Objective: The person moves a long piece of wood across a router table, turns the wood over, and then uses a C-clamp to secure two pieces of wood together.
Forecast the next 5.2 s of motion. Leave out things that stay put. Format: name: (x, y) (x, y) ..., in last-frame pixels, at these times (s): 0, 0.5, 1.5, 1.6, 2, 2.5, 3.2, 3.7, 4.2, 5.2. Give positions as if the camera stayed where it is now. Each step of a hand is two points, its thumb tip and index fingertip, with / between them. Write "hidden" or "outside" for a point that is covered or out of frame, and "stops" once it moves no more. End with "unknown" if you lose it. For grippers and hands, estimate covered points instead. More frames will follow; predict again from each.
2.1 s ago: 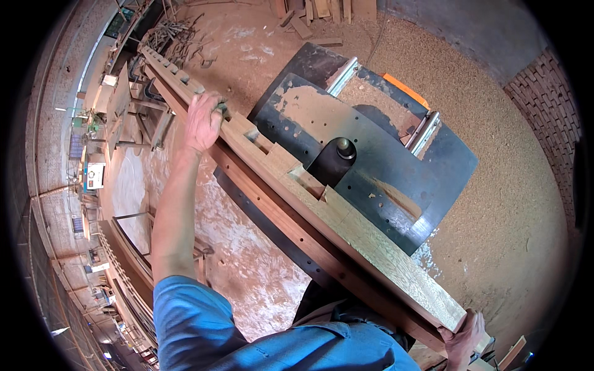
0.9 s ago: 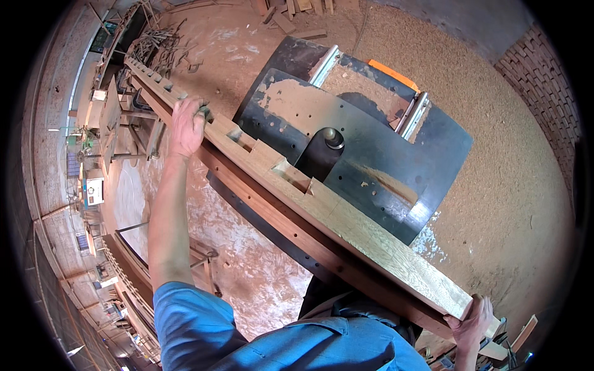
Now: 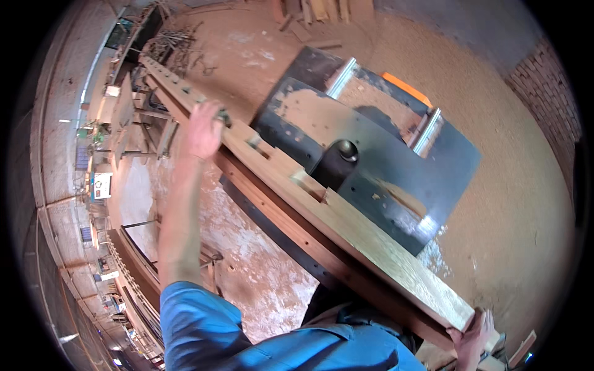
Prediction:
long curved wooden beam with notches: (275, 173) (279, 166) (298, 168) (298, 168) (302, 169) (302, 168) (303, 168) (306, 169) (309, 177) (286, 163)
left hand: (218, 119)/(221, 107) (225, 110)/(230, 101) (256, 98)/(256, 101) (258, 100)/(257, 104) (266, 100)/(262, 103) (259, 95)/(254, 103) (262, 92)/(262, 87) (260, 93)/(257, 84) (259, 151)/(242, 135) (270, 103)/(263, 105)
right hand: (446, 330)/(475, 314) (454, 322)/(480, 308) (464, 293)/(476, 289) (464, 292)/(474, 288) (463, 283)/(467, 284) (463, 278)/(469, 284) (463, 279)/(468, 283) (463, 278)/(467, 281) (461, 275)/(468, 281) (468, 284)/(471, 274)

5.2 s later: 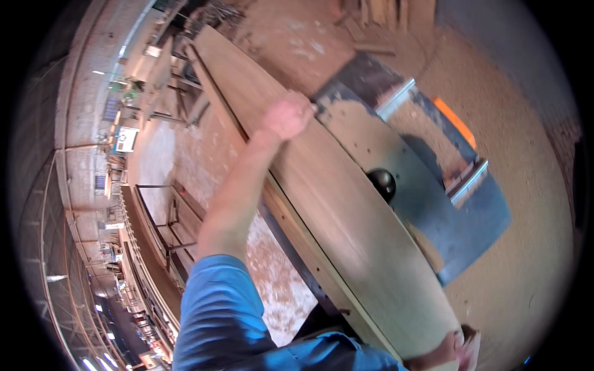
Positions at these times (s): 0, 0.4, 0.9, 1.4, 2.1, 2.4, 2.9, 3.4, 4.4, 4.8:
long curved wooden beam with notches: (316, 176) (310, 161) (313, 152) (315, 153) (316, 169) (326, 190) (334, 195) (341, 197) (341, 195) (344, 193)
left hand: (311, 107)/(302, 107) (319, 99)/(307, 106) (312, 94)/(305, 97) (312, 92)/(305, 98) (307, 95)/(294, 101) (302, 92)/(291, 99) (285, 106)/(277, 90) (302, 129)/(299, 108) (304, 122)/(305, 110) (304, 120)/(306, 108)
right hand: (456, 336)/(462, 327) (458, 329)/(458, 328) (461, 328)/(460, 327) (462, 333)/(460, 330) (456, 333)/(457, 333) (454, 333)/(456, 334) (450, 336)/(455, 339) (450, 337)/(457, 340) stops

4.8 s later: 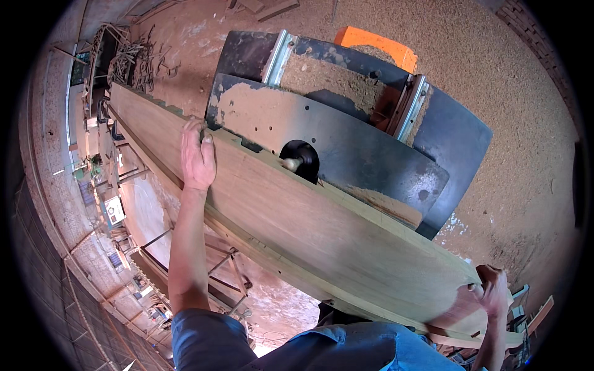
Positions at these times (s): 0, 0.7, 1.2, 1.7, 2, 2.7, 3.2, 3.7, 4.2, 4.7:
long curved wooden beam with notches: (260, 198) (261, 195) (260, 195) (261, 192) (261, 192) (262, 191) (260, 192) (258, 201) (247, 203) (213, 215)
left hand: (205, 138)/(203, 124) (208, 136)/(204, 122) (208, 136)/(204, 121) (209, 133)/(205, 118) (210, 133)/(206, 119) (210, 132)/(206, 118) (208, 131)/(204, 117) (208, 138)/(204, 125) (200, 143)/(190, 134) (188, 193)/(165, 160)
right hand: (468, 286)/(482, 282) (470, 284)/(483, 280) (471, 283)/(483, 279) (472, 282)/(486, 278) (472, 282)/(485, 276) (471, 281)/(488, 279) (469, 279)/(484, 276) (460, 285)/(475, 276) (455, 303)/(482, 285) (442, 333)/(481, 314)

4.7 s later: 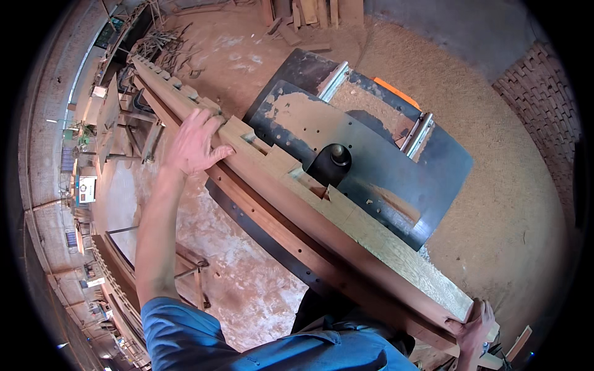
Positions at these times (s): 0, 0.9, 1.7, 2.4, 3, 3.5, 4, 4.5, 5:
long curved wooden beam with notches: (265, 173) (241, 193) (232, 170) (230, 171) (229, 170) (215, 139) (216, 149) (233, 350) outside
left hand: (235, 154)/(218, 121) (220, 165)/(207, 141) (226, 176)/(213, 155) (226, 169)/(212, 148) (224, 175)/(213, 153) (233, 183)/(222, 157) (168, 133)/(179, 133) (268, 135)/(295, 141) (371, 355)/(371, 362)
right hand: (443, 324)/(474, 307) (422, 328)/(460, 314) (407, 331)/(454, 314) (356, 282)/(396, 273) (349, 284)/(393, 275) (365, 292)/(414, 282) (347, 348)/(425, 354) outside outside

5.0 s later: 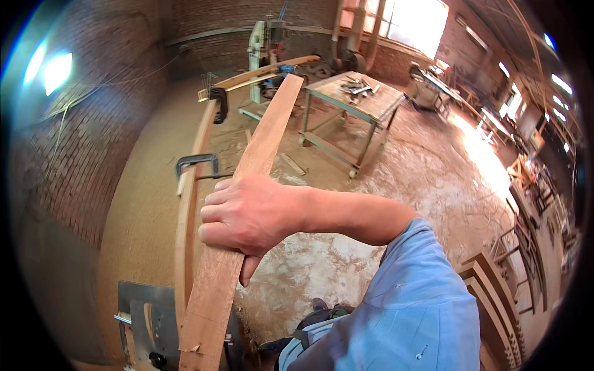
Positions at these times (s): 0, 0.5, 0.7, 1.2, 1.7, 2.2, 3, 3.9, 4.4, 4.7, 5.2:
long curved wooden beam with notches: (209, 311) (246, 258) (260, 236) (285, 183) (348, 160) (371, 151) (388, 137) (383, 130) (383, 122) stops
left hand: (206, 268)/(220, 255) (318, 169)/(331, 165) (309, 151)/(321, 147) (295, 98)/(306, 93) (354, 84)/(360, 81) (370, 104)/(370, 103) (391, 106)/(391, 105) (394, 100)/(392, 103) (398, 88)/(396, 85) stops
right hand: (250, 278)/(226, 231) (378, 176)/(378, 143) (387, 153)/(389, 133) (401, 129)/(403, 122) (427, 115)/(430, 108) (429, 106)/(429, 101) (425, 88)/(423, 82) (401, 91)/(396, 86) (403, 88)/(399, 83) (403, 86)/(401, 84) (398, 86)/(397, 85)

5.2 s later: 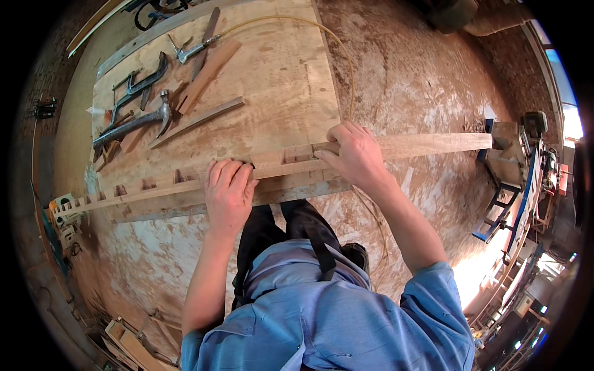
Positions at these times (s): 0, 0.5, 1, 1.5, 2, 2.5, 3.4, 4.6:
long curved wooden beam with notches: (241, 173) (242, 160) (240, 128) stops
left hand: (253, 181)/(248, 167) (244, 188)/(240, 169) (217, 288)/(217, 288) (223, 297)/(226, 301) (216, 291)/(220, 292) (223, 280)/(223, 275) (231, 279)/(229, 275) (226, 270)/(224, 266)
right hand: (322, 155)/(333, 140) (271, 256)/(273, 245) (226, 282)/(226, 271) (223, 299)/(223, 288) (263, 274)/(266, 261) (316, 223)/(323, 210) (390, 171)/(398, 160) (470, 146)/(469, 146)

